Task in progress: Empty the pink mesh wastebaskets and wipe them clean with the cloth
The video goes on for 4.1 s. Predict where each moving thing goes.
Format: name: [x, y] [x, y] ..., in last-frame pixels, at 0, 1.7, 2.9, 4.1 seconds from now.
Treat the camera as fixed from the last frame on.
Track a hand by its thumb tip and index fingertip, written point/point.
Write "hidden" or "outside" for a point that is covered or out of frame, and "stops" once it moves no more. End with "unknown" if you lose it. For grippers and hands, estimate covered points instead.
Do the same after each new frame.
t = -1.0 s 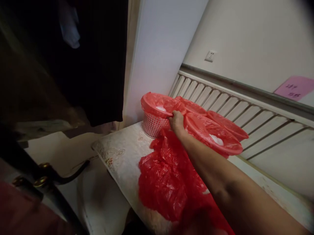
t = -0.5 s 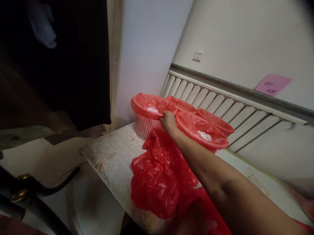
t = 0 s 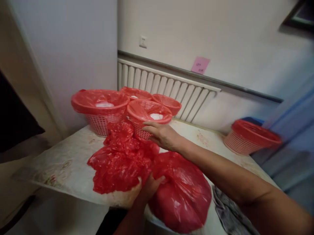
pink mesh wastebasket: [249, 138] [267, 139] outside [310, 217]
red plastic bag with white tissue: hidden [161, 166] [163, 156] [163, 156]
empty red plastic bin liner: [255, 131] [272, 135] outside outside
grey cloth: [231, 214] [231, 214] [240, 215] hidden
right hand: [151, 136]/[142, 130] [261, 144]/[257, 144] outside outside

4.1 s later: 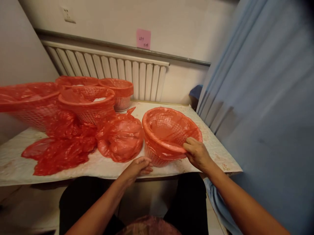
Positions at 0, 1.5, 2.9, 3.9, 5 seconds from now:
pink mesh wastebasket: [169, 137] [161, 142] [161, 147] stops
empty red plastic bin liner: [172, 130] [161, 133] [164, 131] [167, 131] [158, 128]
left hand: [151, 160]/[151, 162] [145, 141]/[144, 141] [143, 127]/[142, 129] [140, 127]/[139, 129] [142, 119]/[140, 120]
right hand: [185, 147]/[187, 155] [167, 167]/[167, 149] [203, 123]/[200, 124] [193, 123]/[192, 126] [166, 103]/[165, 107]

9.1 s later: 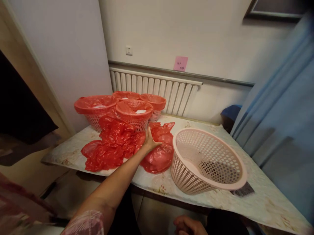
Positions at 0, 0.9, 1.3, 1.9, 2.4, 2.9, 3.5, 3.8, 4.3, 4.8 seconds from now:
red plastic bag with white tissue: [158, 150] [163, 121] [191, 102] [222, 142] [216, 144] [210, 151] [217, 154] [214, 149] [209, 152] [216, 156]
left hand: [162, 144]/[150, 128] [161, 98]/[159, 98] [184, 73]/[187, 67] [218, 113]/[214, 107] [210, 134]/[210, 130] [216, 167]/[215, 162] [210, 139]/[205, 135] [184, 134]/[179, 132] [192, 133]/[187, 115] [200, 138]/[203, 135]

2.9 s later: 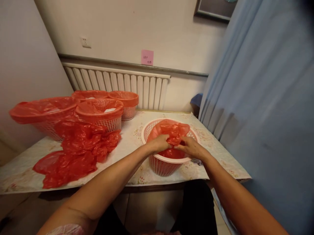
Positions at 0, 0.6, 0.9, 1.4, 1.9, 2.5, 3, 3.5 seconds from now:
red plastic bag with white tissue: [170, 137] [172, 138] [170, 134] [171, 138] [175, 140] [176, 143] [173, 143] [173, 144]
left hand: [175, 149]/[175, 145] [161, 126]/[160, 123] [140, 126]/[138, 125] [149, 123]/[145, 107] [163, 127]/[164, 124] [165, 134]/[166, 134] [163, 137]/[166, 138] [163, 138]/[166, 139]
right hand: [174, 146]/[175, 146] [191, 128]/[192, 123] [201, 130]/[202, 124] [203, 126]/[201, 127] [198, 130]/[198, 129] [197, 133]/[195, 132] [194, 135]/[192, 135] [194, 136]/[192, 136]

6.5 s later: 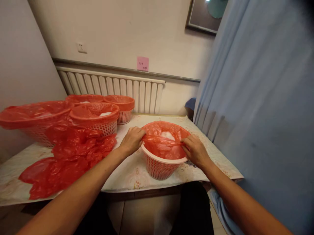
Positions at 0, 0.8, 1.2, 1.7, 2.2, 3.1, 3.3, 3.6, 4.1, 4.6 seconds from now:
pink mesh wastebasket: [164, 151] [166, 151] [168, 151] [164, 148] [136, 149] [134, 147] [133, 147] [138, 146] [143, 146] [142, 145]
red plastic bag with white tissue: [165, 140] [168, 143] [170, 146] [166, 142] [141, 142] [138, 143] [137, 143] [141, 141] [146, 142] [144, 142]
empty red plastic bin liner: [76, 142] [76, 142] [76, 142] [76, 142] [76, 142] [77, 141] [77, 141] [69, 143] [48, 141] [63, 138]
crumpled pile of red plastic bags: [58, 172] [58, 172] [58, 172] [58, 172] [58, 172] [77, 157] [80, 155] [75, 156] [57, 155] [67, 155]
left hand: [144, 137]/[145, 137] [144, 159]/[147, 159] [136, 178]/[138, 170] [96, 199]/[103, 196] [86, 206]/[95, 199] unknown
right hand: [182, 144]/[181, 144] [184, 168]/[183, 169] [178, 171]/[181, 160] [172, 160]/[176, 160] [144, 155]/[149, 154] unknown

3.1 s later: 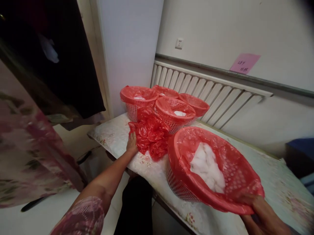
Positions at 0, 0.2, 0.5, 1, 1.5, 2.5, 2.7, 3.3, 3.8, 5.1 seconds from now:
pink mesh wastebasket: [212, 171] [210, 170] [219, 173] [228, 178] [228, 178] [208, 165] [188, 155] [173, 143] [170, 142] [168, 140]
red plastic bag with white tissue: [216, 167] [214, 166] [223, 169] [232, 175] [232, 175] [212, 159] [191, 147] [176, 136] [173, 135] [171, 132]
empty red plastic bin liner: [152, 125] [152, 125] [152, 127] [156, 127] [158, 125] [214, 147] [214, 147] [214, 147] [214, 147] hidden

